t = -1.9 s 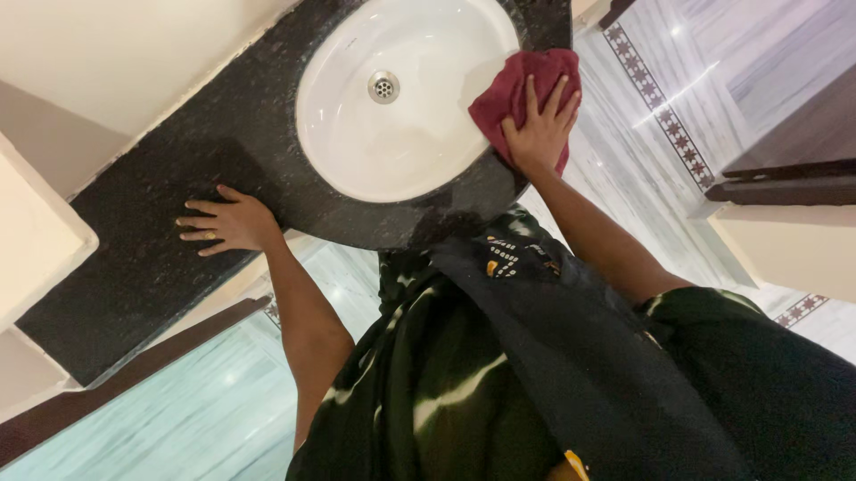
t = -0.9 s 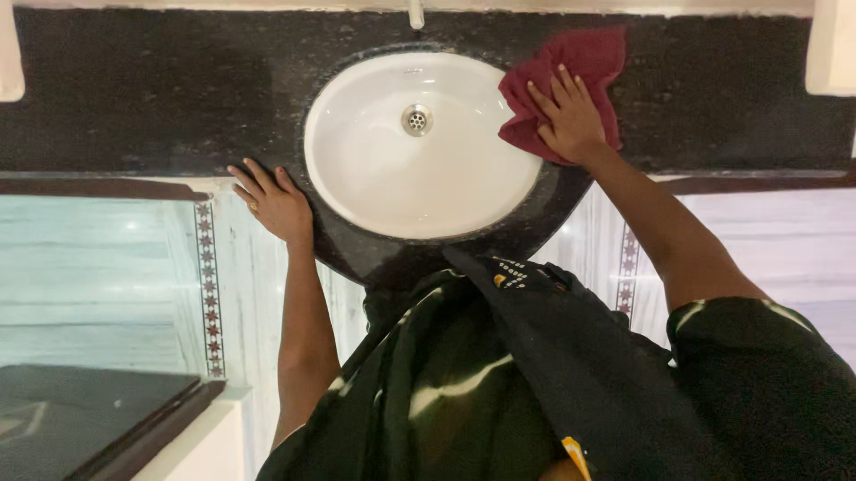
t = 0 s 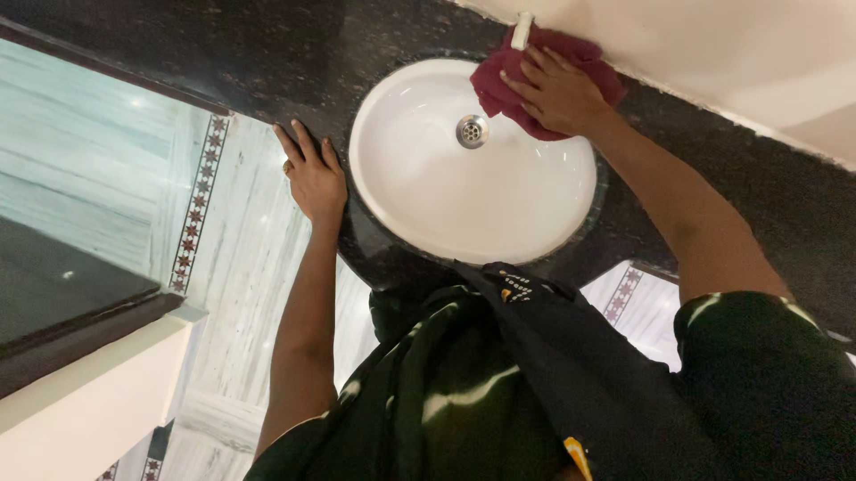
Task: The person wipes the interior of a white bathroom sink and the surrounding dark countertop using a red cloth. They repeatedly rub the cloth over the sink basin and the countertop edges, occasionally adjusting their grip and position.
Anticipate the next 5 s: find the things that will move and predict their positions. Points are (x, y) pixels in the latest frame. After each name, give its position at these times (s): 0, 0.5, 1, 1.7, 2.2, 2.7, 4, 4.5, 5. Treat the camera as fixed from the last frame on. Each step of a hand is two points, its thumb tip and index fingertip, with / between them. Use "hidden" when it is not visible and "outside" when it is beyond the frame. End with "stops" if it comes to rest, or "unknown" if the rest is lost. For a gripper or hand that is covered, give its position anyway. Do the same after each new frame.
red cloth: (543, 83) (457, 51) (328, 58) (304, 118) (277, 145) (298, 151) (323, 73) (418, 232) (462, 263)
left hand: (326, 142)/(294, 120) (325, 145)/(293, 124) (326, 142)/(279, 124) (320, 131)/(293, 106) (216, 118)/(212, 128) (339, 162)/(296, 112) (364, 85)/(361, 52) (428, 268)/(438, 236) (409, 194)/(393, 151)
right hand: (522, 106)/(503, 75) (431, 68)/(420, 25) (314, 90)/(290, 53) (535, 187)/(532, 173) (540, 249)/(544, 233) (551, 252)/(569, 236) (563, 232)/(572, 218) (570, 222)/(586, 215) (428, 263)/(444, 237)

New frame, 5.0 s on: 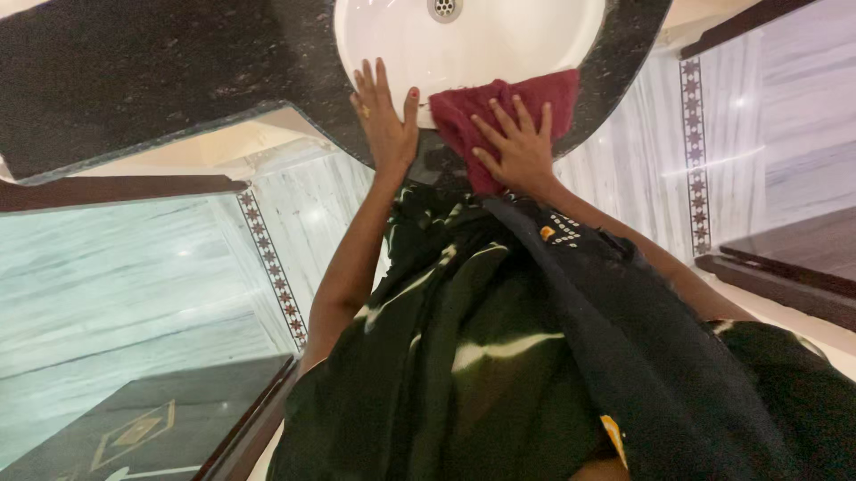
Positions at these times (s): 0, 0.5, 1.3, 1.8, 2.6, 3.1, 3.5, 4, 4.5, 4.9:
red cloth: (506, 127) (576, 89) outside outside (620, 47) (435, 88) (425, 58) (506, 5) (528, 53) (356, 77)
left hand: (414, 92)/(376, 61) (370, 80)/(322, 65) (382, 78)/(338, 63) (381, 80)/(344, 61) (385, 79)/(346, 63) (389, 71)/(343, 55) (391, 74)/(344, 60) (392, 74)/(350, 60) (390, 74)/(349, 60) (306, 118)/(294, 87)
right hand: (473, 150)/(473, 114) (530, 107)/(574, 70) outside outside (587, 80)/(599, 47) (432, 128)/(419, 97) (415, 93)/(405, 62) (492, 35)/outside (507, 72)/(522, 61) (361, 65)/(355, 53)

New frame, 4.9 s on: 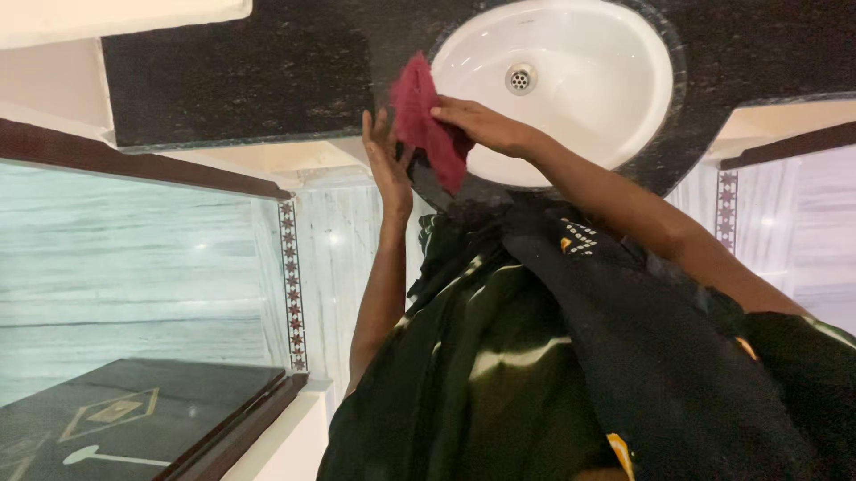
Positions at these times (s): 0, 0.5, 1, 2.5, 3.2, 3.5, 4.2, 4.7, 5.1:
red cloth: (428, 120) (381, 83) (343, 78) (306, 27) (383, 105) (345, 52) (378, 83) (367, 85) (387, 116)
left hand: (374, 145)/(369, 118) (397, 57)/(366, 55) (395, 71)/(349, 46) (334, 12)/outside (414, 115)/(399, 82) (380, 28)/(355, 3) (416, 87)/(390, 52) (402, 84)/(378, 57) (421, 130)/(399, 95)
right hand: (438, 110)/(431, 101) (647, 48)/(660, 39) (676, 105)/(723, 91) (680, 97)/(732, 88) (683, 115)/(734, 91) (688, 110)/(738, 94) (683, 112)/(733, 93) stops

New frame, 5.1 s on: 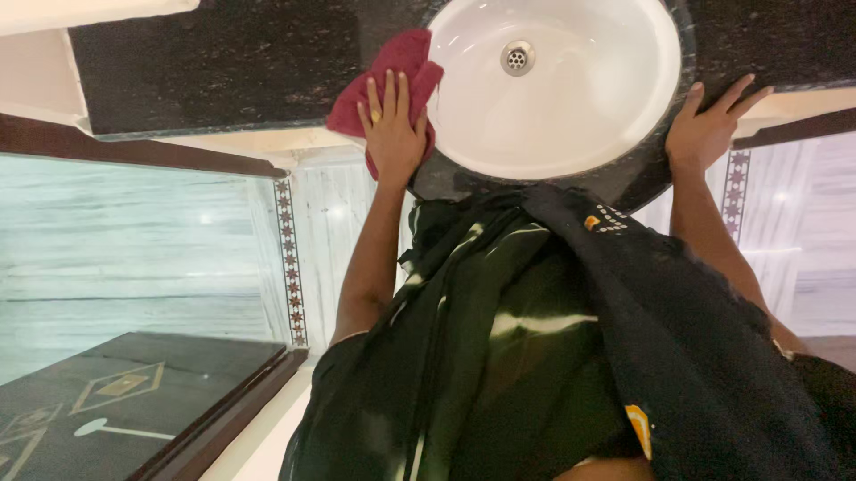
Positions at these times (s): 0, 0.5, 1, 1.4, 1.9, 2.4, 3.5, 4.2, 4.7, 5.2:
red cloth: (388, 96) (367, 44) (392, 80) (371, 34) (398, 98) (382, 22) (393, 65) outside (406, 68) (406, 68)
left hand: (424, 111)/(401, 74) (405, 45)/(378, 15) (429, 97)/(404, 56) (408, 26)/outside (432, 115)/(409, 80) (420, 26)/outside (428, 87)/(407, 50) outside (358, 71)/(344, 54) (296, 56)/(269, 57)
right hand: (700, 95)/(753, 77) (703, 84)/(757, 70) (703, 90)/(754, 76) (704, 81)/(760, 67) (700, 89)/(754, 75) (701, 79)/(755, 69) (699, 86)/(755, 75) (694, 78)/(750, 70) (704, 76)/(759, 66) (456, 91)/(456, 41)

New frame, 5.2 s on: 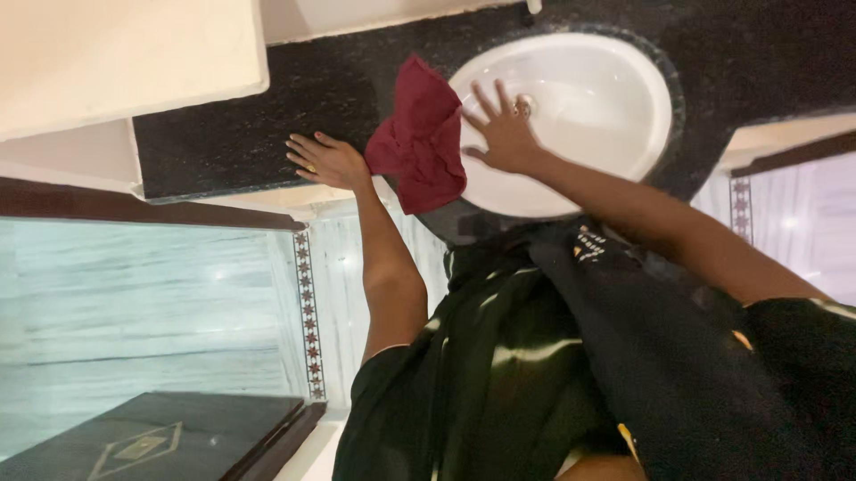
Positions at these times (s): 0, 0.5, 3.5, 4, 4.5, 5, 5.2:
red cloth: (417, 136) (397, 107) (652, 128) (582, 193) (473, 191) (478, 141) (515, 124)
left hand: (318, 132)/(292, 133) (312, 124)/(288, 128) (362, 111)/(322, 124) (358, 113)/(318, 122) (354, 121)/(315, 131) stops
right hand: (467, 155)/(464, 110) (384, 140)/(365, 113) (656, 122)/(656, 101) (562, 211)/(557, 182) (459, 208)/(457, 177) (464, 157)/(460, 127) (499, 130)/(501, 97)

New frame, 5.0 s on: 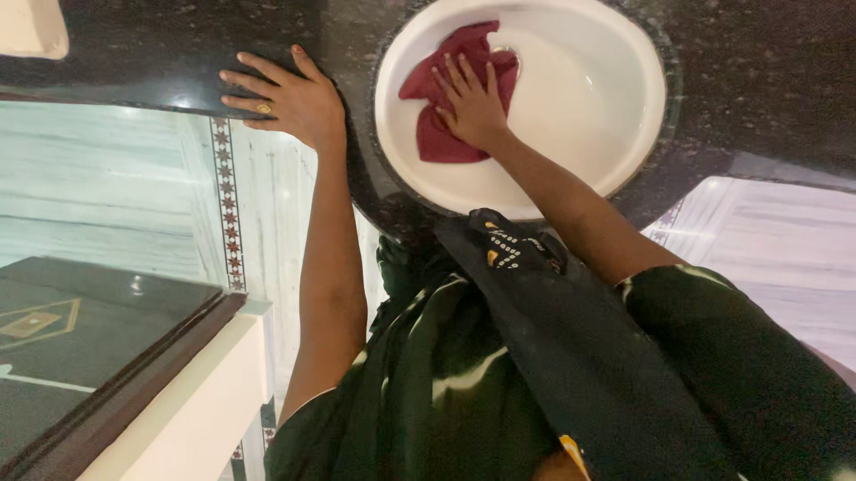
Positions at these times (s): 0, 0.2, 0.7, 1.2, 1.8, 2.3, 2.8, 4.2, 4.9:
red cloth: (459, 91) (507, 77) (561, 117) (590, 183) (672, 134) (706, 35) hidden (500, 163) (377, 103)
left hand: (294, 50)/(238, 55) (296, 46)/(242, 53) (307, 33)/(252, 42) (309, 26)/(254, 33) (309, 34)/(256, 43) (323, 27)/(268, 34) (325, 21)/(271, 29) (537, 161)/(510, 128) (390, 83)/(350, 58)
right hand: (439, 113)/(439, 73) (486, 85)/(496, 41) (537, 135)/(555, 100) (577, 203)/(595, 174) (645, 131)/(711, 102) (661, 24)/outside unknown

